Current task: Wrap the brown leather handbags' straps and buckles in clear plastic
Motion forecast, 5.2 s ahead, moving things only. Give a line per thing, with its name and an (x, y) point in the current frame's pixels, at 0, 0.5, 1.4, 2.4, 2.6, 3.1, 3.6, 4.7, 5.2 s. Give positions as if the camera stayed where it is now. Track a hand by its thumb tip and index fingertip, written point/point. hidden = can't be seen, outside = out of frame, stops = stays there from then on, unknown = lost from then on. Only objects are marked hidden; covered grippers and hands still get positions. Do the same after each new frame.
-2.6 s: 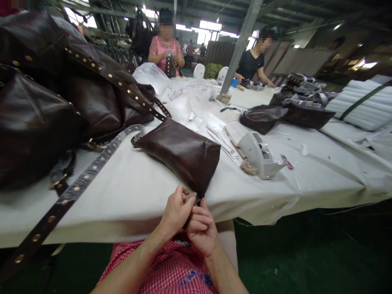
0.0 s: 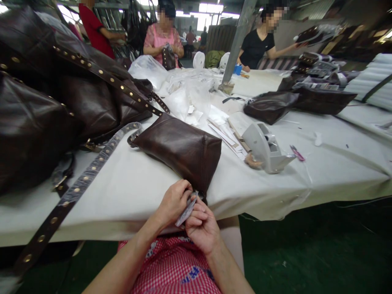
narrow clear plastic sleeve: (186, 212) (186, 212) (185, 214) (186, 214) (185, 213) (184, 216) (178, 214) (193, 199) (193, 198)
right hand: (196, 198)/(197, 202) (197, 199)/(198, 203) (193, 196)/(198, 205) (193, 195)/(195, 199) (192, 195)/(195, 200) (190, 195)/(197, 208) (188, 196)/(192, 207) (187, 196)/(190, 210) (207, 203)/(204, 192)

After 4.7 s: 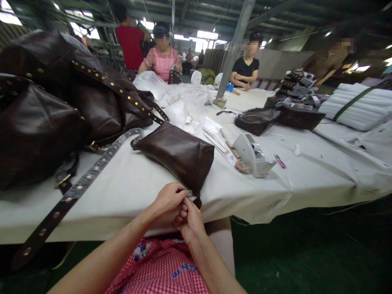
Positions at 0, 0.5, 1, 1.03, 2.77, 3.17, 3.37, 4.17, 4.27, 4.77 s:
right hand: (183, 195)/(186, 208) (201, 199)/(199, 190) (195, 201)/(192, 188) (195, 201)/(192, 188) (268, 173)/(269, 178) (201, 189)/(204, 195) (192, 190)/(193, 196) (192, 192)/(190, 199) stops

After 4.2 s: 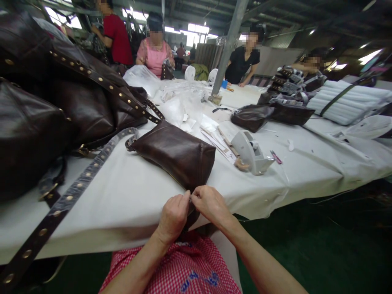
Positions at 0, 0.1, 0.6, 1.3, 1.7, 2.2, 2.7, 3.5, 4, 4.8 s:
narrow clear plastic sleeve: (190, 207) (191, 207) (188, 208) (187, 200) (189, 199) (189, 197) (188, 198) (187, 192) (187, 189) (190, 176)
left hand: (187, 202)/(189, 202) (187, 200)/(188, 204) (186, 197)/(189, 202) (190, 194)/(188, 197) (191, 192)/(187, 193) (192, 193)/(188, 194) (193, 193)/(187, 194) (191, 192)/(189, 193) (188, 197)/(190, 200) (126, 179)/(126, 176)
right hand: (195, 196)/(193, 202) (195, 196)/(193, 203) (196, 198)/(192, 204) (201, 206)/(199, 194) (201, 203)/(196, 193) (198, 196)/(195, 194) (197, 200)/(194, 200) (193, 193)/(192, 191) (198, 190)/(195, 190) (206, 191)/(215, 176)

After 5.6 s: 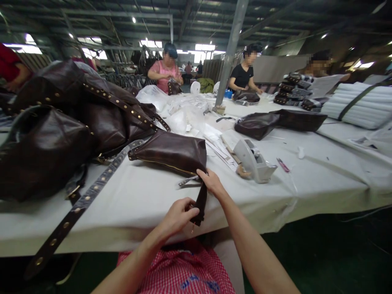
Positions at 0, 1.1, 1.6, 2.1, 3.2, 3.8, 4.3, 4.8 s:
small clear plastic pouch: hidden hidden hidden (222, 166) (168, 243) (172, 240) hidden hidden
right hand: (198, 172)/(198, 174) (215, 160)/(211, 160) (208, 156)/(208, 159) (224, 160)/(224, 167) (193, 198)/(205, 181) (184, 229)/(185, 241) (224, 187)/(224, 192) unknown

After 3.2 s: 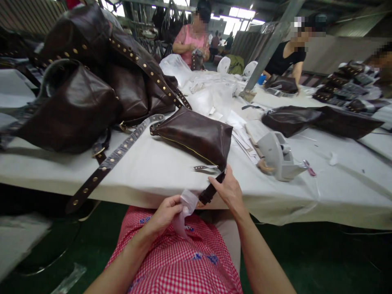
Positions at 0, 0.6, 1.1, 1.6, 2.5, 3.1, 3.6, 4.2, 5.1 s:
brown leather handbag: (197, 137) (195, 135) (200, 132) (202, 133) (207, 134) (199, 137) stops
small clear plastic pouch: (186, 209) (191, 208) hidden hidden (226, 197) (202, 205) (189, 211) (191, 219) (193, 222)
left hand: (187, 209)/(190, 205) (196, 204)/(191, 210) (254, 185)/(258, 189) (266, 169)/(265, 171) (222, 185)/(221, 186) (198, 206)/(193, 209) (188, 211)/(185, 212) (189, 212)/(190, 218) (192, 221)/(190, 225)
right hand: (211, 176)/(225, 163) (205, 201)/(203, 212) (245, 173)/(243, 177) unknown

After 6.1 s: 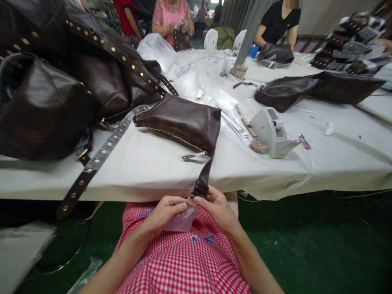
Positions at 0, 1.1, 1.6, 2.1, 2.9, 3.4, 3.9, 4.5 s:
small clear plastic pouch: (183, 217) (185, 216) (184, 212) (191, 211) (188, 209) (189, 208) (190, 207) (191, 204)
left hand: (190, 207)/(194, 207) (192, 202)/(195, 208) (191, 200)/(194, 208) (192, 204)/(195, 210) (191, 199)/(193, 201) (190, 198)/(192, 203) (192, 198)/(193, 202) (192, 198)/(195, 196)
right hand: (194, 198)/(195, 191) (198, 195)/(191, 193) (200, 196)/(194, 194) (200, 193)/(194, 192) (205, 186)/(196, 187) (210, 177)/(203, 182) (206, 183)/(206, 189) (203, 184)/(203, 191)

